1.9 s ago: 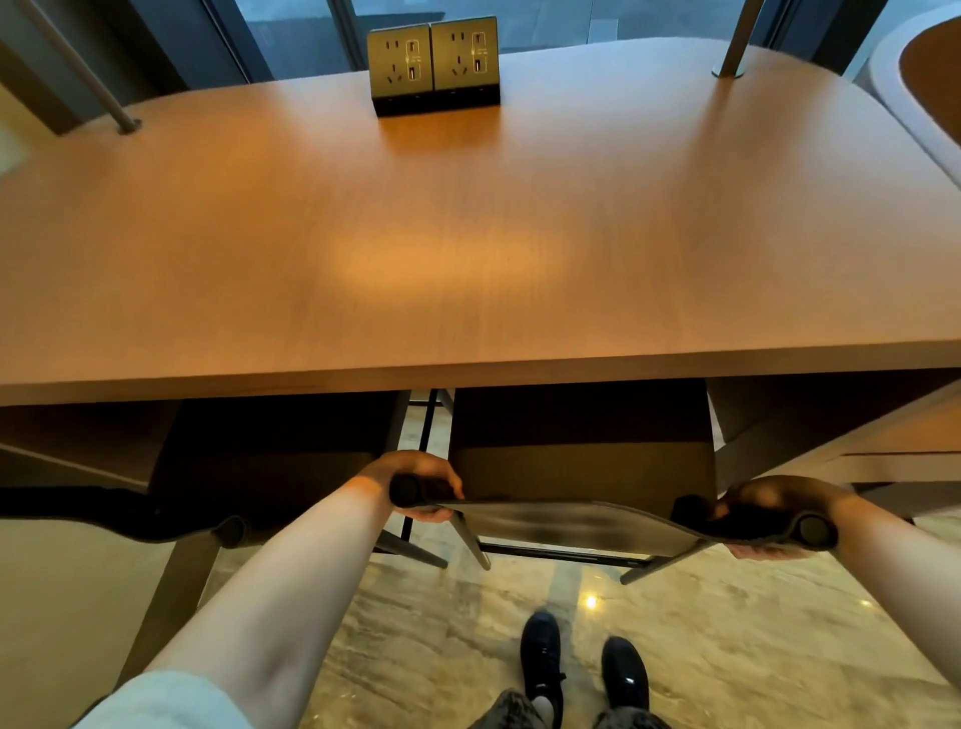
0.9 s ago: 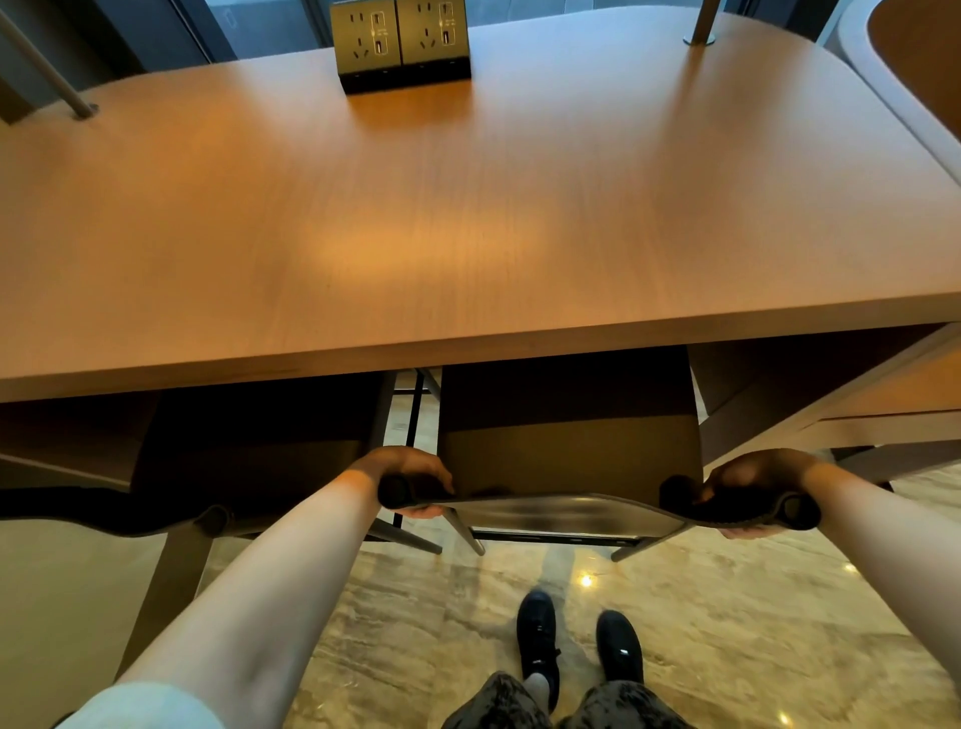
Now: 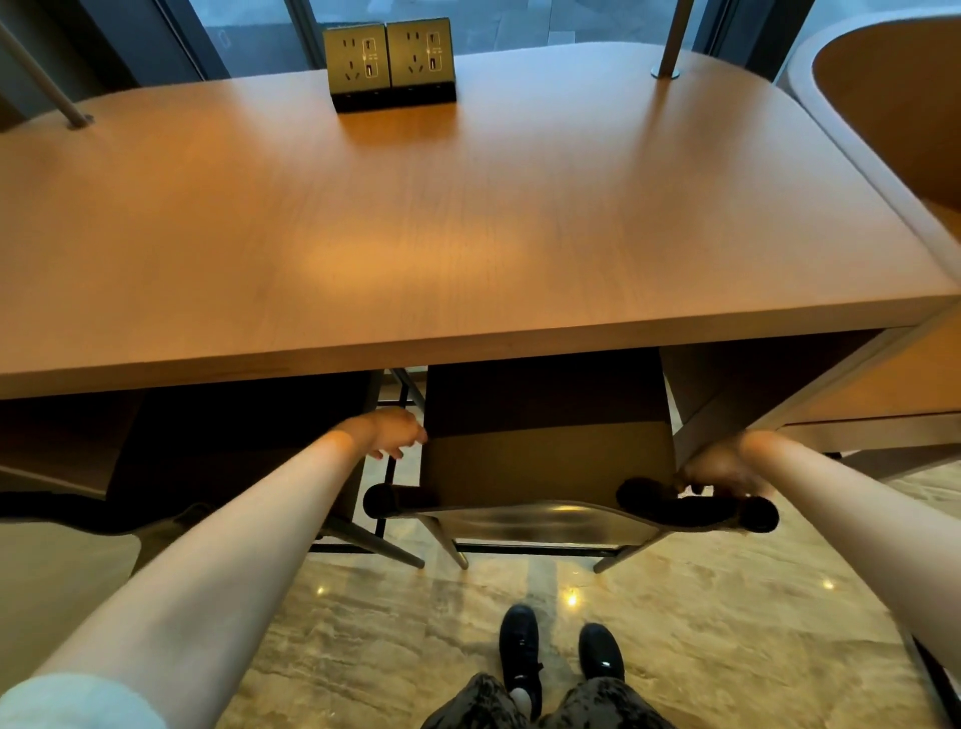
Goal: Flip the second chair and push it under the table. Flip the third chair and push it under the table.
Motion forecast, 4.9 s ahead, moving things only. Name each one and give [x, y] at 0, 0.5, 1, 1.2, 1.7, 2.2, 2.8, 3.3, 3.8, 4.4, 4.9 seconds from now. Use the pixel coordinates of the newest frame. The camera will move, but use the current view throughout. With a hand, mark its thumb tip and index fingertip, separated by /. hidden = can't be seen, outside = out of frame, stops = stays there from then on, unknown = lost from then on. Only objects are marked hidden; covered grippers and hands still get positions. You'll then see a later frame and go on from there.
left hand: [431, 434]/[425, 429] [587, 406]/[605, 398] outside outside unknown
right hand: [680, 490]/[696, 502] [621, 421]/[610, 415] outside outside unknown

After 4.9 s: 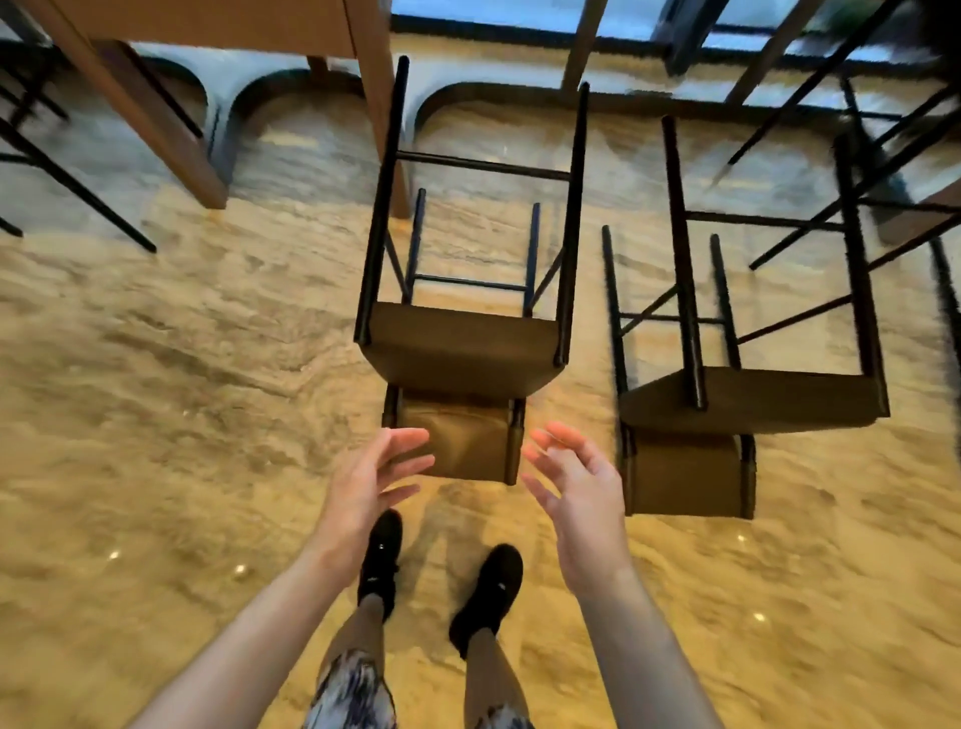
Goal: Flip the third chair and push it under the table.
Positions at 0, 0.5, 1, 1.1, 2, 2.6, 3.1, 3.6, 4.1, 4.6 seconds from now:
brown leather bar chair with black legs: [463, 346] [463, 346] [463, 346] [463, 346] [463, 348] [483, 314] [499, 236] [509, 135] [510, 70] [514, 42]
left hand: [386, 428]/[426, 433] [409, 465]/[409, 464] [423, 491]/[409, 482] [417, 474]/[403, 468] [396, 434]/[389, 433] [390, 429]/[375, 437] [377, 375]/[354, 387] [333, 246]/[333, 232] [326, 103]/[349, 91] outside/[352, 49]
right hand: [556, 443]/[546, 423] [516, 494]/[511, 484] [507, 498]/[505, 491] [507, 485]/[508, 480] [503, 451]/[512, 451] [534, 451]/[545, 454] [590, 392]/[601, 413] [625, 295]/[629, 299] [648, 172]/[650, 177] [644, 104]/[652, 131]

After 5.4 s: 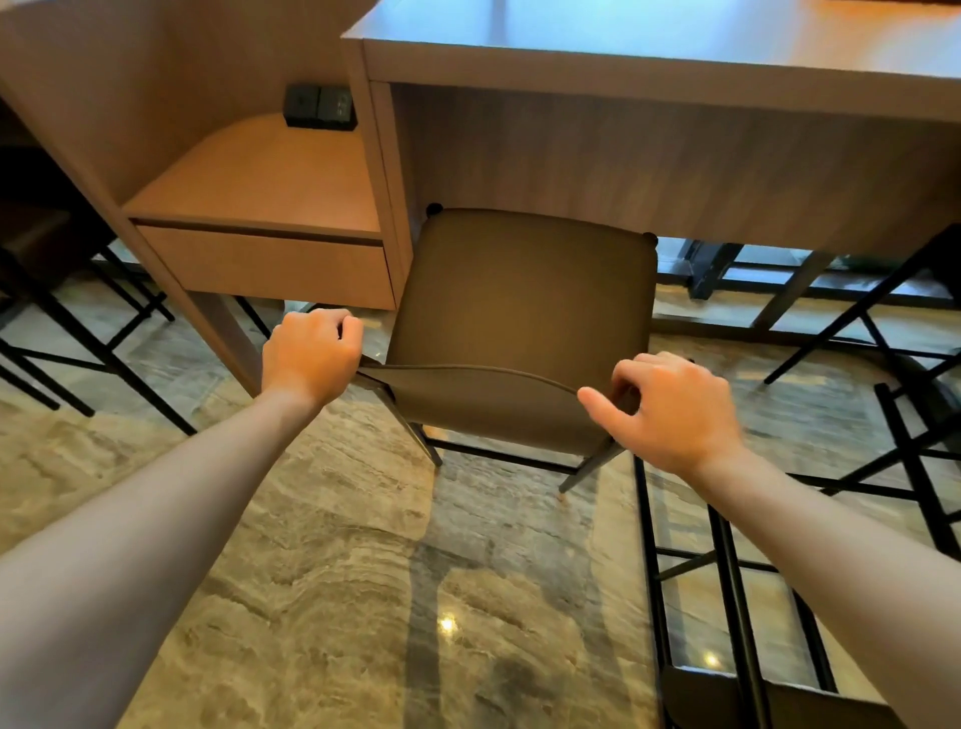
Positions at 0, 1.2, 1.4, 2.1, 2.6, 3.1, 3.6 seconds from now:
brown leather bar chair with black legs: [518, 331] [525, 240] [526, 233] [534, 219] [535, 215] [541, 211] [534, 199]
left hand: [345, 319]/[351, 356] [393, 208]/[394, 240] [397, 198]/[397, 229] [409, 171]/[411, 202] [413, 164]/[415, 195] [413, 168]/[414, 195] [424, 178]/[414, 204]
right hand: [578, 376]/[619, 406] [605, 295]/[627, 296] [602, 283]/[624, 283] [607, 249]/[629, 252] [607, 242]/[626, 244] [609, 241]/[629, 243] [610, 242]/[634, 241]

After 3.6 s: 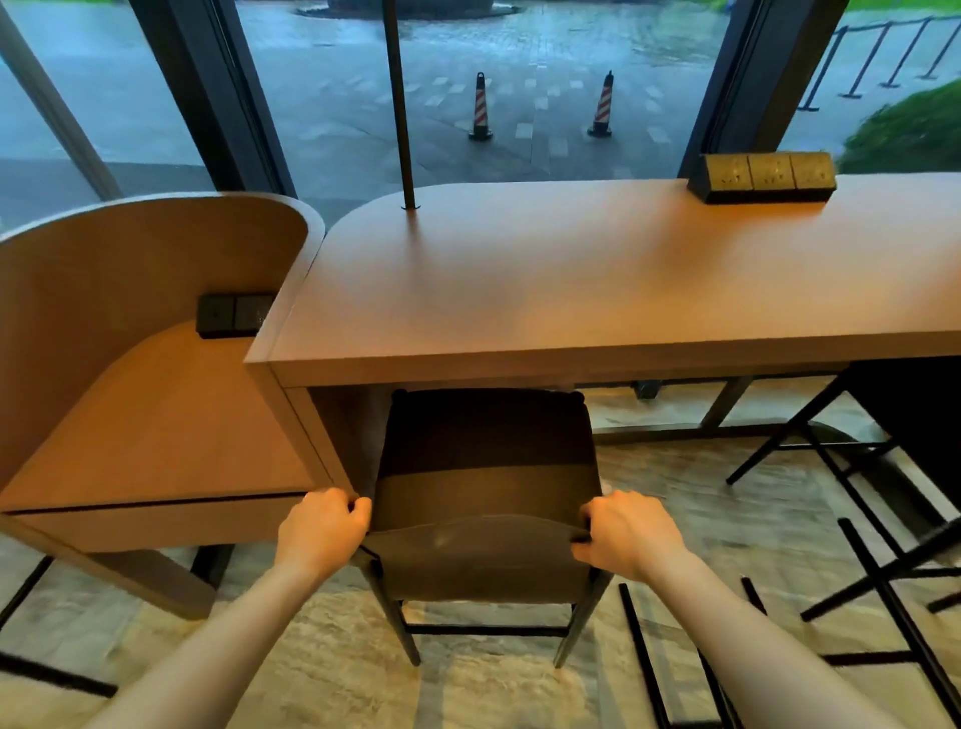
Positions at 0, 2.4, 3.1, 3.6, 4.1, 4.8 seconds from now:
brown leather bar chair with black legs: [483, 504] [494, 511] [522, 481] [528, 490] [526, 494] [526, 480]
left hand: [357, 496]/[348, 533] [392, 538]/[391, 549] [429, 496]/[428, 501] [434, 488]/[433, 496] [435, 496]/[433, 500] [433, 451]/[438, 462]
right hand: [573, 544]/[598, 541] [591, 521]/[588, 523] [619, 462]/[615, 463] [625, 460]/[625, 466] [634, 472]/[631, 482] [591, 443]/[599, 455]

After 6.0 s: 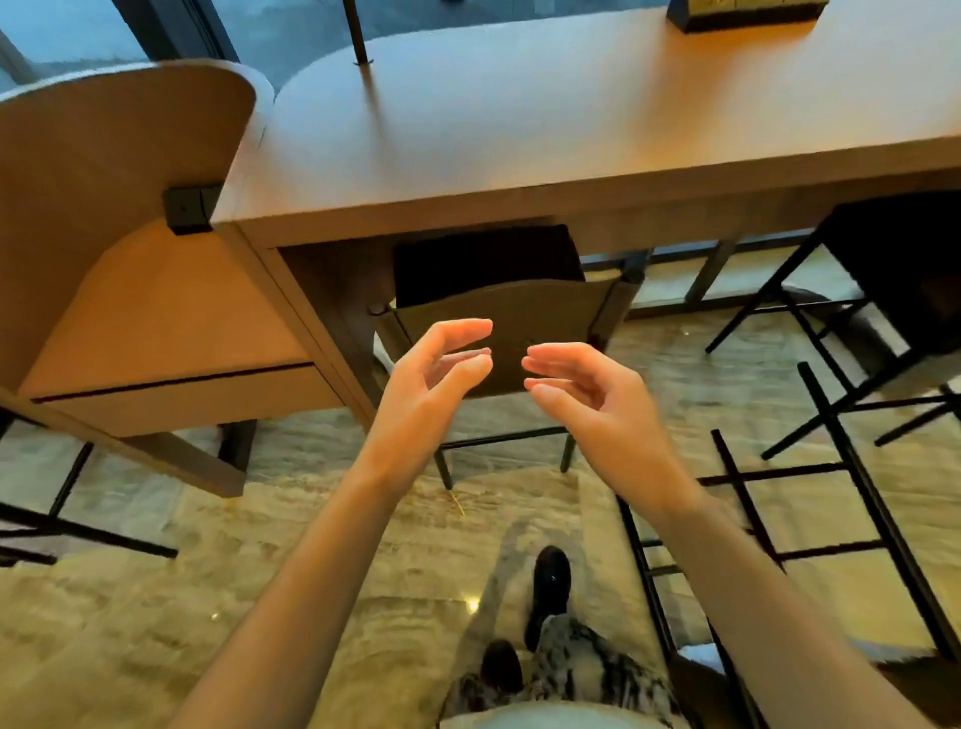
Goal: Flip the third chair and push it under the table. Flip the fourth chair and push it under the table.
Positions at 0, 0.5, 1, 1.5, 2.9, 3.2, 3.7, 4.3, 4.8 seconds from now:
brown leather bar chair with black legs: [803, 631] [803, 631] [803, 631] [803, 631] [803, 631] [803, 631] [803, 631] [723, 633] [733, 625]
left hand: [487, 355]/[494, 324] [763, 526]/[763, 483] outside unknown
right hand: [536, 387]/[527, 350] [822, 602]/[806, 552] outside unknown

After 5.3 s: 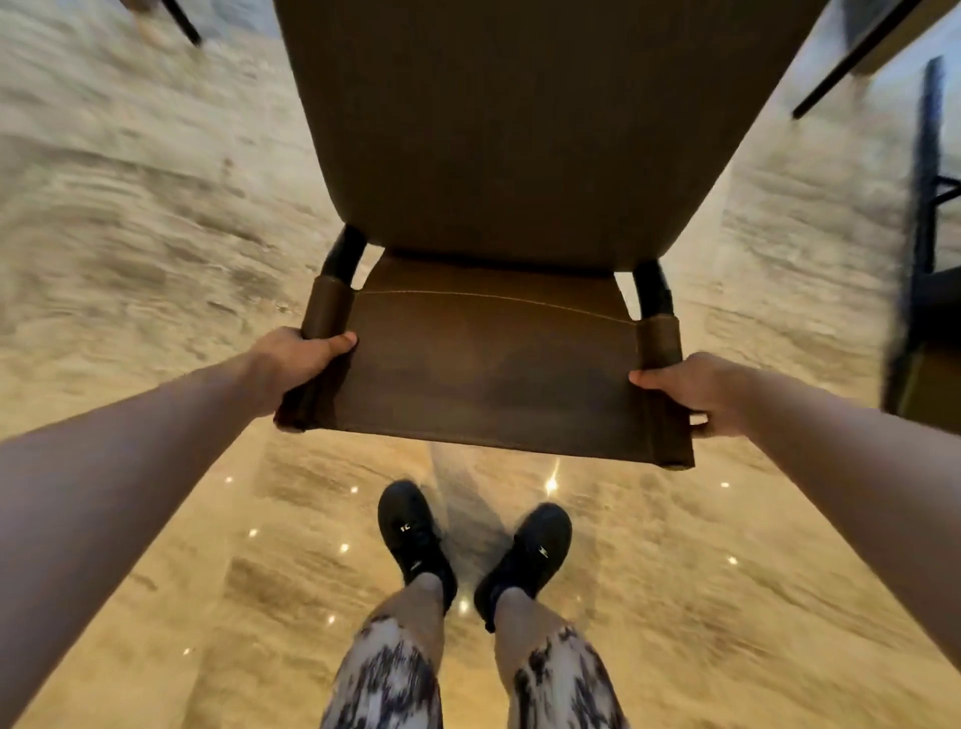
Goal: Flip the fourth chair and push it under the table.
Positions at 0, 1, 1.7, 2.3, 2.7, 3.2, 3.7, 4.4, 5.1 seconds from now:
brown leather bar chair with black legs: [518, 150] outside outside outside outside outside outside outside outside
right hand: [630, 369]/[652, 373] outside unknown

